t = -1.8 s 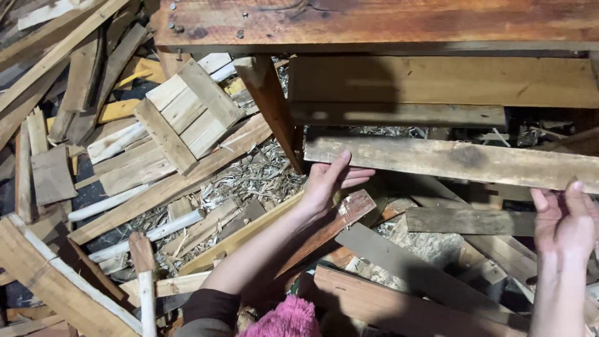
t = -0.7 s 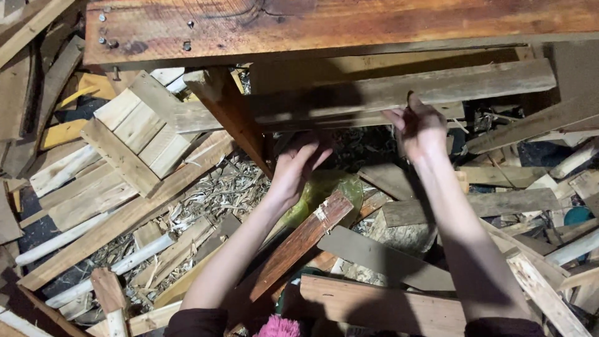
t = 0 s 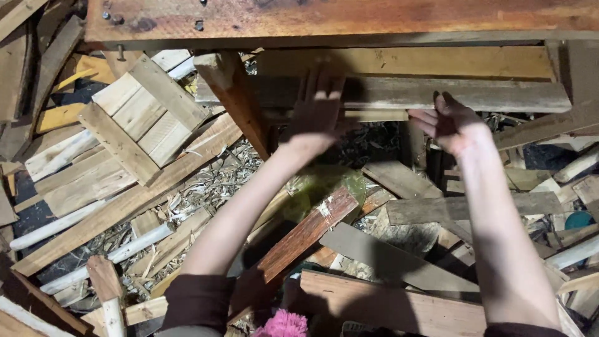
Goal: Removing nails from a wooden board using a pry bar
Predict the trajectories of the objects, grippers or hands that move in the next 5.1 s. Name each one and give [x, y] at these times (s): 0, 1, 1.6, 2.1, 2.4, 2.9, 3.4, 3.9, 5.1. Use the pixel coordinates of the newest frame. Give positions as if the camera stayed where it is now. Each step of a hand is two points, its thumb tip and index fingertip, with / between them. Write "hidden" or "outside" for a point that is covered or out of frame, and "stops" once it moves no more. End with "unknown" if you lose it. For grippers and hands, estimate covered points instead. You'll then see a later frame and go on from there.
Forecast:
left hand: [358, 124]/[343, 79] [351, 113]/[345, 97] [359, 126]/[349, 95] [350, 119]/[352, 84] [338, 112]/[349, 87] [334, 113]/[338, 99] [334, 111]/[348, 87] [336, 111]/[348, 87] [338, 109]/[347, 89]
right hand: [441, 99]/[438, 90] [454, 213]/[445, 208] [439, 240]/[441, 227] [426, 238]/[430, 228] [418, 240]/[420, 225] [414, 241]/[416, 227] [411, 242]/[412, 228] [422, 231]/[422, 219] [479, 98]/[474, 93]

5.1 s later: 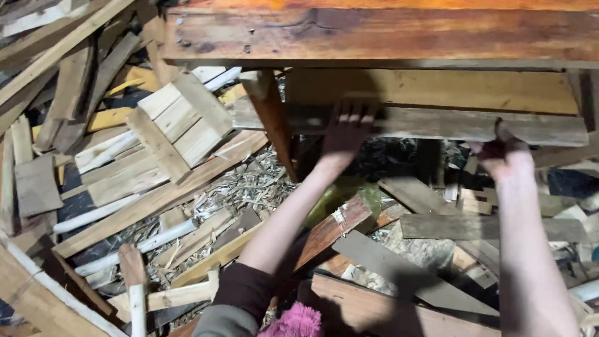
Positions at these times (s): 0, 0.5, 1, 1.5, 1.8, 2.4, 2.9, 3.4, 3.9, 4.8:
weathered gray-brown long plank: [407, 123] [406, 123] [411, 123] [409, 120] [410, 122] [406, 121] [408, 122] [408, 124] [407, 125] [426, 134]
left hand: [363, 126]/[373, 109] [365, 124]/[377, 103] [369, 121]/[378, 100] [369, 122]/[377, 99] [368, 124]/[377, 102] [367, 123]/[378, 102] [371, 122]/[381, 102] [369, 122]/[381, 102] [366, 125]/[376, 105] [362, 178]/[367, 157]
right hand: [502, 126]/[498, 121] [502, 129]/[503, 124] [504, 127]/[500, 122] [504, 125]/[499, 120] [504, 126]/[498, 121] [502, 126]/[498, 123] [506, 126]/[500, 123] [508, 128]/[501, 126] [503, 131]/[496, 129] [370, 276]/[384, 234]

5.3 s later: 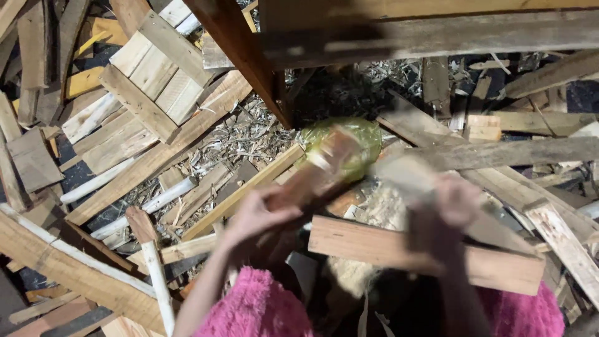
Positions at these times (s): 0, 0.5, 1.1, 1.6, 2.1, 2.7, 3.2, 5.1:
reddish varnished plank: [285, 201] [264, 230] [205, 234] [298, 249] [327, 240] [319, 209] [247, 271] outside
smooth gray flat board: [454, 208] outside outside stops
wide pinkish-tan plank: [426, 255] [426, 255] [506, 332] outside outside stops
left hand: [300, 211]/[287, 196] [270, 232]/[259, 214] [388, 259]/[397, 244] [427, 246]/[398, 217] [407, 250]/[403, 218] [267, 216]/[282, 185] [278, 236]/[288, 216] [254, 294]/[215, 271]
right hand: [418, 197]/[432, 183] outside [478, 312]/[503, 276] outside [457, 218]/[438, 204] [471, 210]/[448, 198] [524, 260]/[524, 254] unknown

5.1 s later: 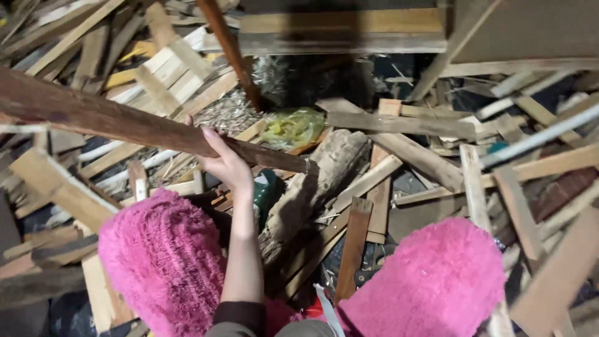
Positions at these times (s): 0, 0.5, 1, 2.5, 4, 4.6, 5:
reddish varnished plank: [173, 135] [172, 136] [161, 140] [177, 150] [157, 165] stops
long-handled hooked metal tool: hidden hidden [471, 215] [359, 202] [331, 215] [329, 245] [327, 236]
left hand: [209, 127]/[193, 121] [217, 126]/[184, 132] [206, 137]/[221, 132] [251, 144]/[276, 146] [220, 150]/[227, 157] [217, 150]/[226, 161] [216, 147]/[221, 155]

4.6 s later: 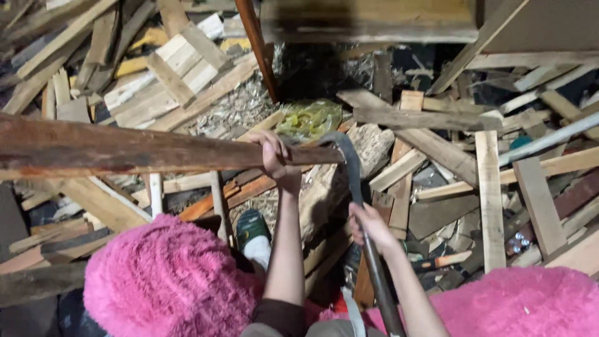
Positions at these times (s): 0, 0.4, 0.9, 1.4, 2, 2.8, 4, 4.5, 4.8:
reddish varnished plank: [201, 154] [202, 156] [200, 150] [202, 156] [234, 85] [230, 98] [273, 75] [218, 105] [216, 103]
long-handled hooked metal tool: [366, 239] [364, 230] [381, 214] [369, 236] [376, 227] [376, 233] [371, 226] [383, 220] [372, 228]
left hand: [267, 139]/[274, 151] [264, 136]/[267, 145] [256, 138]/[272, 143] [257, 141]/[273, 146] [304, 99]/[313, 108] [291, 105]/[304, 114] [307, 95]/[312, 86] [287, 113]/[291, 104] [279, 112]/[286, 107]
right hand: [353, 205]/[352, 214] [350, 211]/[349, 215] [368, 202]/[366, 201] [352, 204]/[353, 207] [365, 205]/[363, 210] [359, 200]/[361, 207] [369, 247]/[372, 245] [378, 244]/[381, 243] [369, 254]/[372, 253]

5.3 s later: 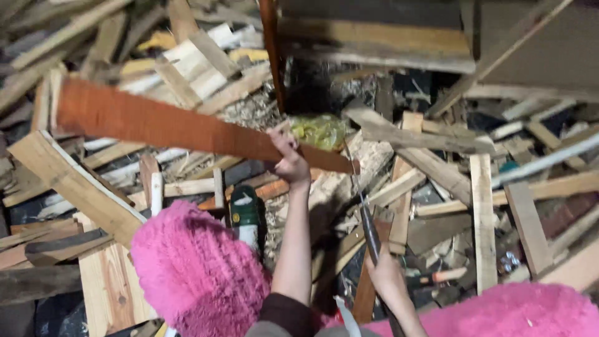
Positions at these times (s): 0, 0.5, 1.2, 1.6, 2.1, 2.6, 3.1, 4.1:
reddish varnished plank: [225, 139] [225, 160] [244, 159] [350, 65] [301, 76] [261, 117] [244, 166] [245, 179]
long-handled hooked metal tool: [371, 236] [369, 239] [371, 234] [366, 238] [365, 248] [372, 234] [412, 193] [382, 229]
left hand: [273, 135]/[291, 125] [289, 147]/[294, 148] [309, 151]/[317, 151] [363, 94]/[352, 82] [325, 92]/[300, 82] [308, 126]/[309, 120] [305, 150]/[298, 150] [313, 156]/[302, 153]
right hand: [372, 262]/[379, 257] [365, 257]/[368, 259] [367, 253]/[370, 246] [359, 240]/[360, 241] [352, 260]/[360, 246] [367, 256]/[371, 245] [405, 237]/[408, 234] [384, 246]/[387, 259]

